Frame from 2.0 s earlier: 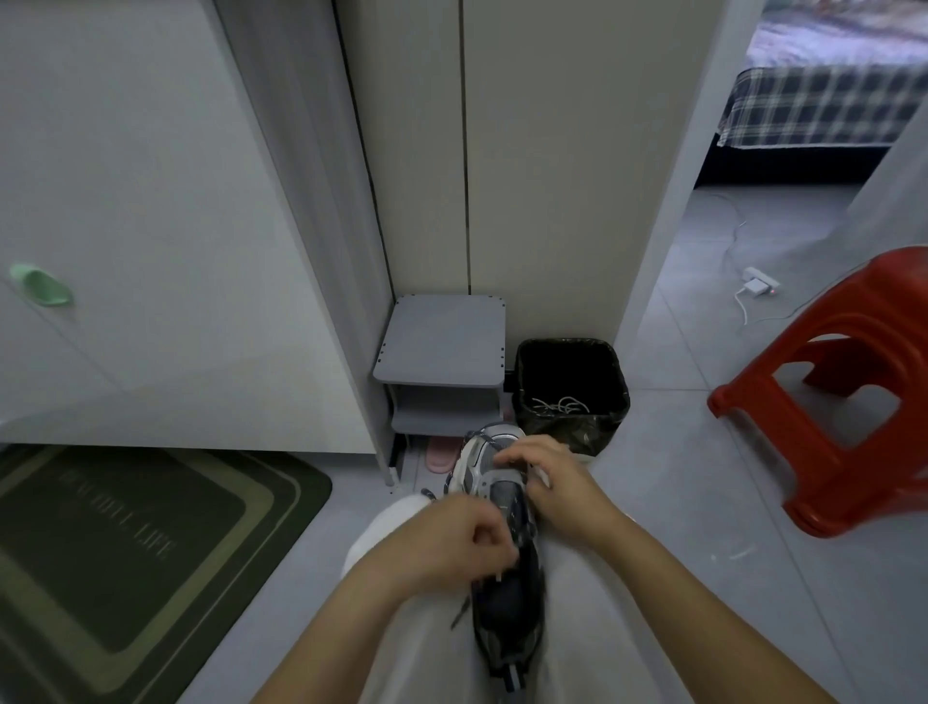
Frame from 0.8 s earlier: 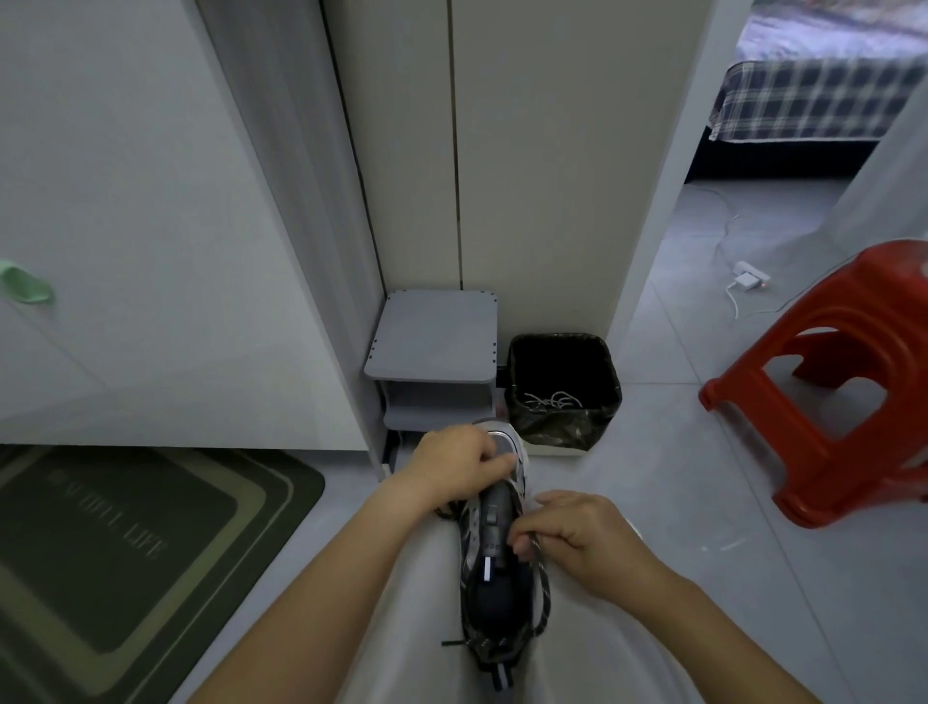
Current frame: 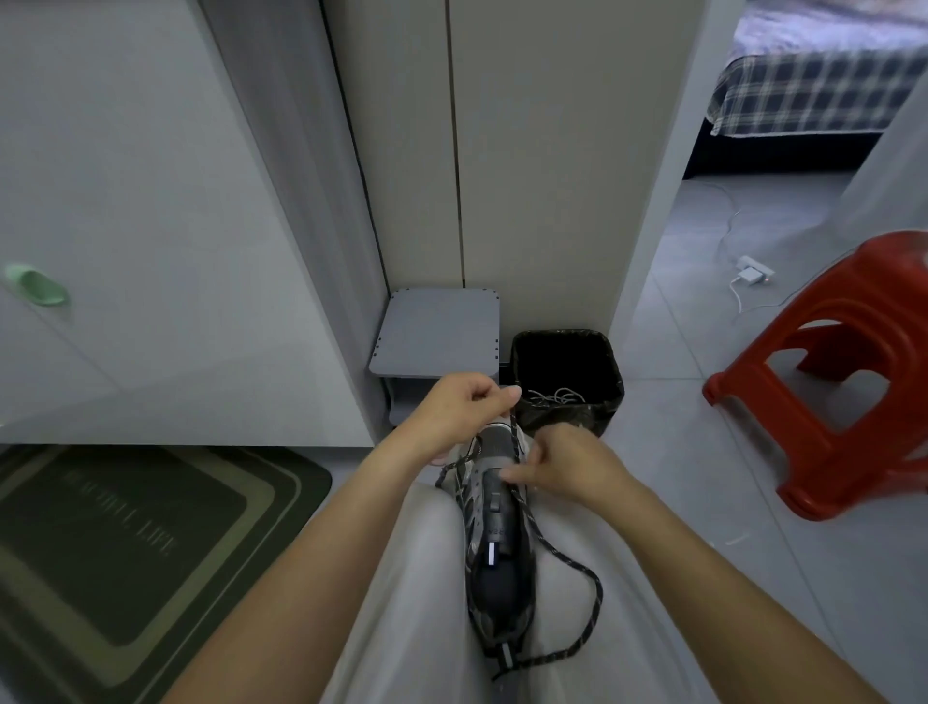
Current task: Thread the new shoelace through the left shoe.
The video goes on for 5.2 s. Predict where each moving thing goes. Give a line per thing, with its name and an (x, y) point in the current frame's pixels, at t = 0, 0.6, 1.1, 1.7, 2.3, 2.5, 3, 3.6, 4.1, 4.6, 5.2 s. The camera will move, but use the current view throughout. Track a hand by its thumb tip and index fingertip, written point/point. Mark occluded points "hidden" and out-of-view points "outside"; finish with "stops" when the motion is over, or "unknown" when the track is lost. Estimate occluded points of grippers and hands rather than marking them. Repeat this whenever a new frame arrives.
dark patterned shoelace: (548, 546) (573, 581) (521, 427) (515, 495) (516, 520) (515, 520) (480, 440) (482, 435) (473, 435) (478, 453) (500, 461)
left hand: (516, 385)/(507, 410) (506, 421)/(501, 421) (456, 364)/(459, 364) (424, 424)/(429, 459) (446, 428)/(463, 436) (468, 455)/(462, 472) (465, 463)/(462, 469) (471, 441)/(459, 458) (473, 446)/(463, 466) (476, 451)/(463, 462) (493, 489)/(470, 476)
right hand: (499, 475)/(534, 478) (541, 549)/(578, 553) (487, 348)/(496, 370) (422, 394)/(416, 367) (455, 459)/(457, 463) (462, 472)/(481, 481) (481, 483)/(478, 475) (481, 480)/(471, 471) (483, 469)/(481, 480) (485, 481)/(487, 483) (523, 468)/(531, 454)

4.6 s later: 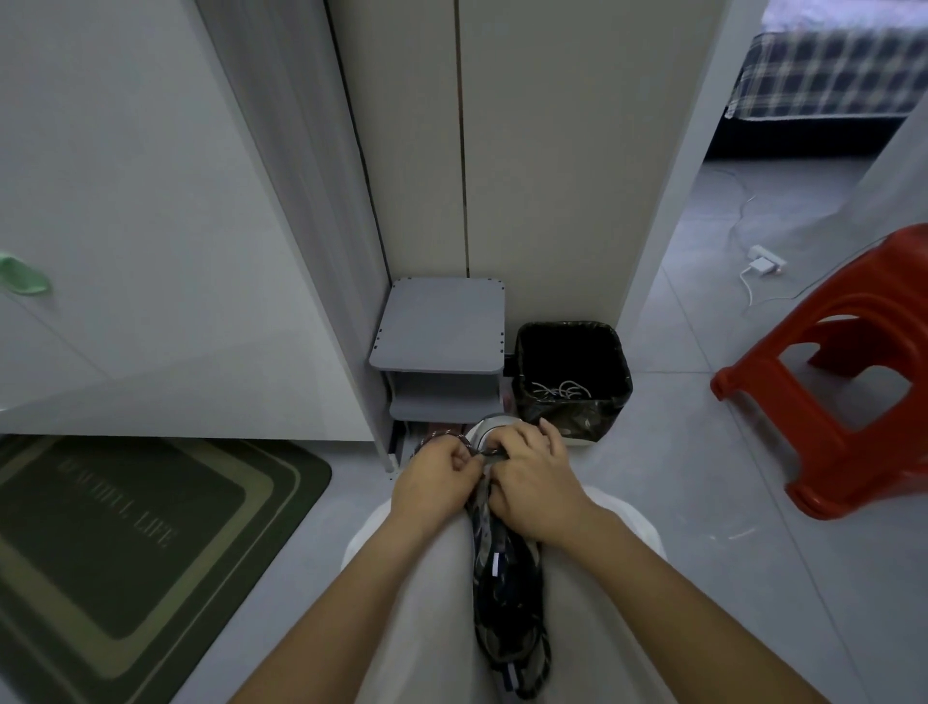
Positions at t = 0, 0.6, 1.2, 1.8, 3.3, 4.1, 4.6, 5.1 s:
dark patterned shoelace: (484, 456) (508, 466) (497, 469) (484, 462) (487, 466) (518, 490) (521, 457) (544, 396)
left hand: (482, 454)/(468, 466) (500, 495)/(476, 481) (483, 496)/(464, 493) (480, 493)/(452, 492) (468, 458)/(471, 448) (487, 465)/(493, 465) (499, 413)/(501, 445) (503, 322)/(510, 329)
right hand: (491, 486)/(493, 487) (532, 475)/(541, 459) (523, 505)/(537, 507) (485, 480)/(493, 473) (493, 478)/(505, 458) (522, 519)/(553, 535) (521, 574)/(514, 552) (520, 397)/(524, 402)

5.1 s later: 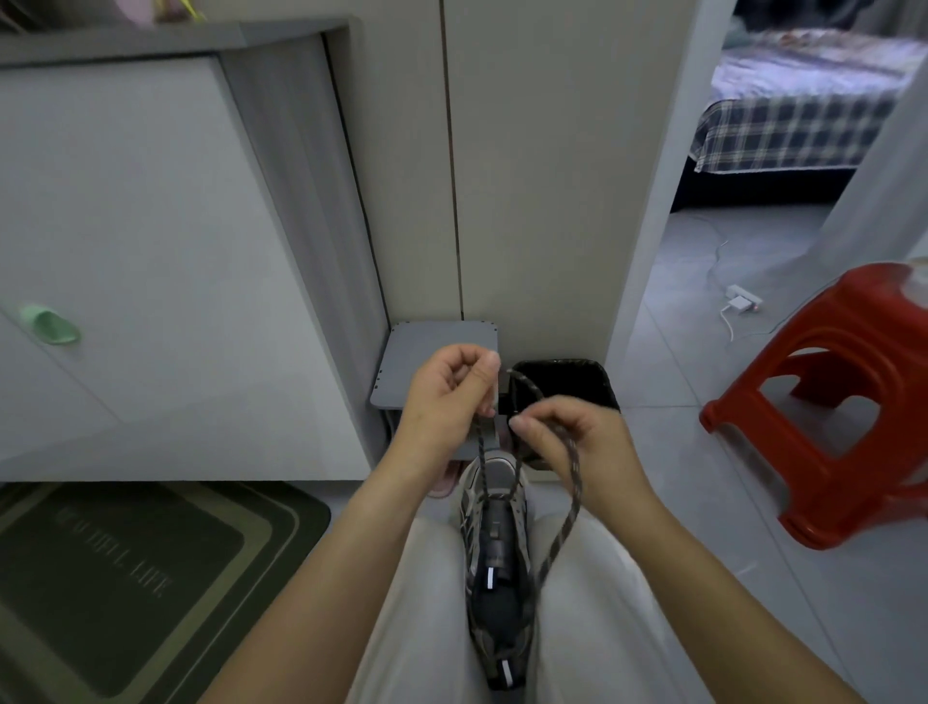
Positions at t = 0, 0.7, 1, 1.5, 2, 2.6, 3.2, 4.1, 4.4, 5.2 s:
dark patterned shoelace: (529, 421) (512, 363) (504, 363) (505, 345) (535, 363) (465, 510) (508, 450) (497, 493) (504, 495) (509, 495)
left hand: (491, 357)/(497, 363) (479, 248)/(514, 259) (501, 243)/(540, 254) (499, 152)/(531, 195) (440, 372)/(474, 386) (526, 506)/(522, 500) (566, 506)/(561, 487) (512, 513)/(521, 523) (532, 517)/(520, 531) (509, 509)/(517, 498)
right hand: (508, 423)/(511, 427) (507, 280)/(503, 272) (493, 283)/(486, 288) (483, 410)/(480, 433) (533, 391)/(534, 415) (502, 464)/(520, 484) (535, 401)/(520, 409) (502, 505)/(494, 510) (525, 507)/(525, 510) (548, 539)/(542, 526)

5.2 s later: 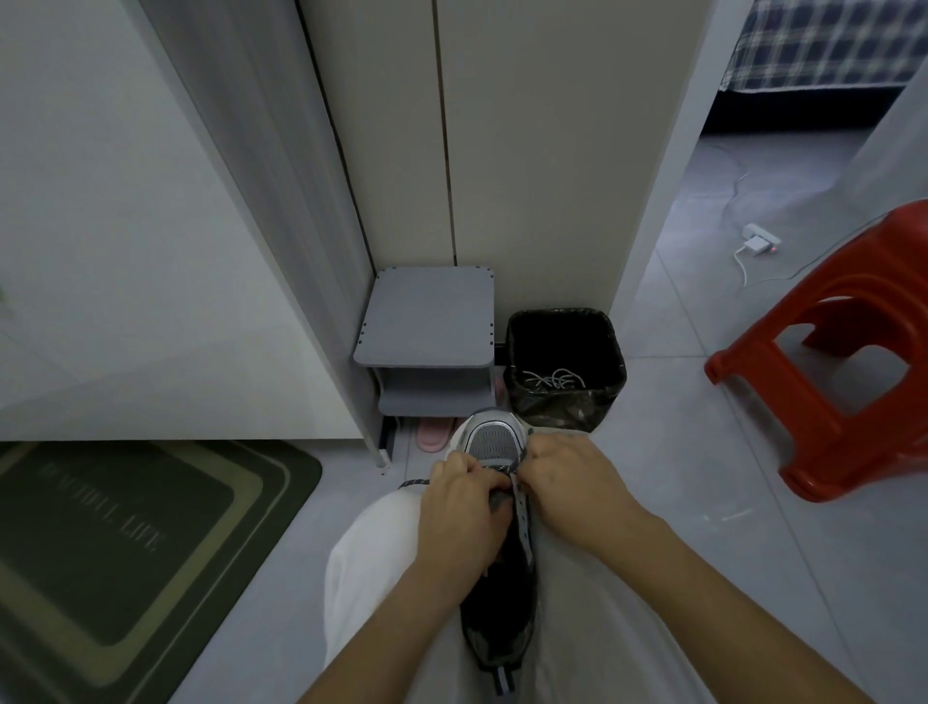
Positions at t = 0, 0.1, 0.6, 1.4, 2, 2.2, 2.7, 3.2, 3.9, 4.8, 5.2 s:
dark patterned shoelace: (505, 470) (505, 469) (495, 469) (518, 478) (489, 480) (469, 484) (490, 474) (499, 472) (461, 495) (457, 463) (466, 408)
left hand: (505, 486)/(514, 473) (503, 487)/(511, 475) (457, 476)/(458, 481) (497, 484)/(486, 476) (421, 478)/(409, 493) (364, 498)/(351, 516) (465, 485)/(471, 468) (478, 475)/(477, 484) (363, 527)/(360, 544) (441, 414)/(438, 425) (390, 436)/(396, 439)
right hand: (547, 517)/(541, 504) (529, 507)/(535, 500) (520, 476)/(521, 467) (554, 470)/(543, 462) (547, 444)/(555, 460) (529, 467)/(544, 483) (517, 474)/(533, 486) (526, 475)/(539, 489) (503, 489)/(507, 495) (459, 427)/(470, 439) (476, 369)/(479, 392)

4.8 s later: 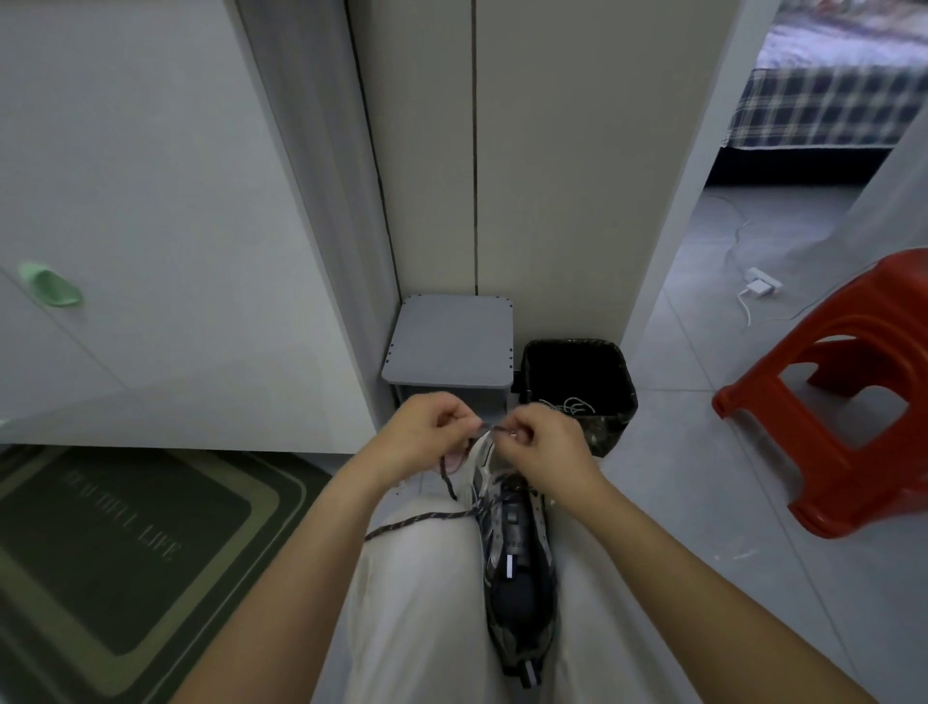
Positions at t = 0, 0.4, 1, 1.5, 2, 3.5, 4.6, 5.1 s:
dark patterned shoelace: (490, 464) (499, 415) (464, 431) (497, 478) (497, 481) (511, 491) (532, 491) (503, 480)
left hand: (477, 419)/(474, 430) (425, 441)/(432, 443) (448, 461)/(447, 469) (490, 478)/(481, 478) (490, 478)/(478, 484) (429, 426)/(426, 433) (495, 493)/(479, 497) (469, 448)/(475, 470)
right hand: (492, 433)/(503, 443) (511, 379)/(513, 400) (459, 407)/(451, 391) (508, 491)/(516, 498) (498, 491)/(496, 481) (629, 500)/(635, 504) (635, 476)/(629, 487) (521, 484)/(536, 488)

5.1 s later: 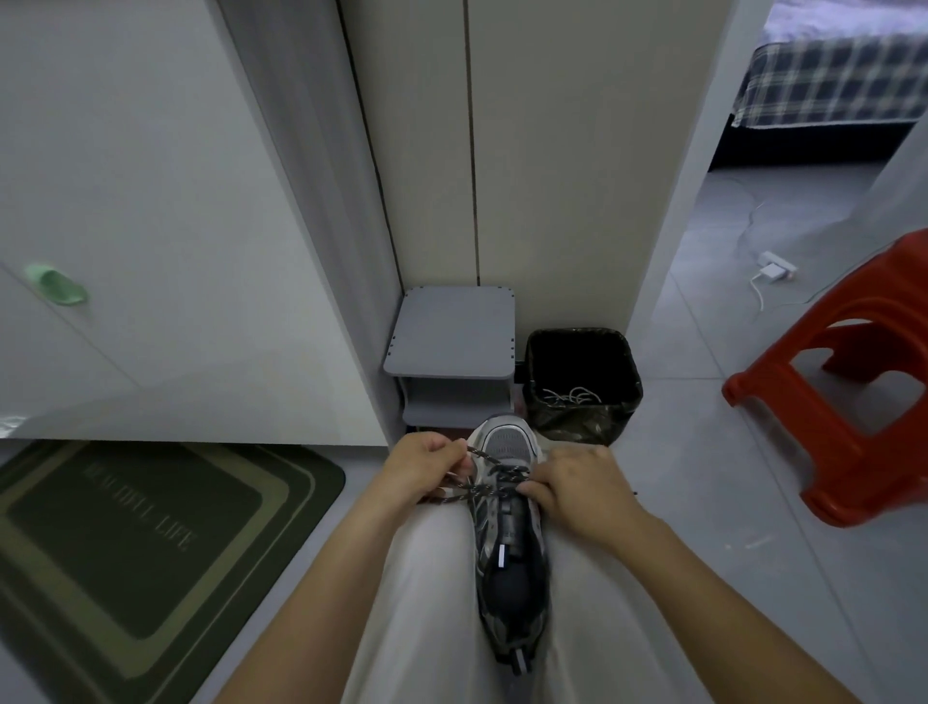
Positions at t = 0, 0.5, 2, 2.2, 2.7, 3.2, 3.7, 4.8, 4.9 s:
gray and black sneaker: (509, 541) (510, 540) (511, 543) (511, 543) (512, 545) (518, 544) (516, 545) (534, 583) (536, 595)
dark patterned shoelace: (499, 470) (534, 480) (539, 433) (536, 411) (526, 469) (531, 463) (526, 465) (551, 481) (551, 488)
left hand: (465, 439)/(471, 461) (492, 468)/(478, 472) (561, 483)/(560, 471) (608, 482)/(614, 502) (534, 507)/(540, 552) (522, 495)/(523, 473) (519, 498)/(526, 480) (534, 535)/(535, 518) (534, 540)/(536, 522)
right hand: (516, 475)/(533, 478) (650, 467)/(674, 504) (583, 377)/(565, 406) (556, 366)/(546, 400) (523, 491)/(498, 474) (547, 483)/(548, 486) (544, 475)/(545, 478) (566, 515)/(567, 530) (555, 521)/(559, 535)

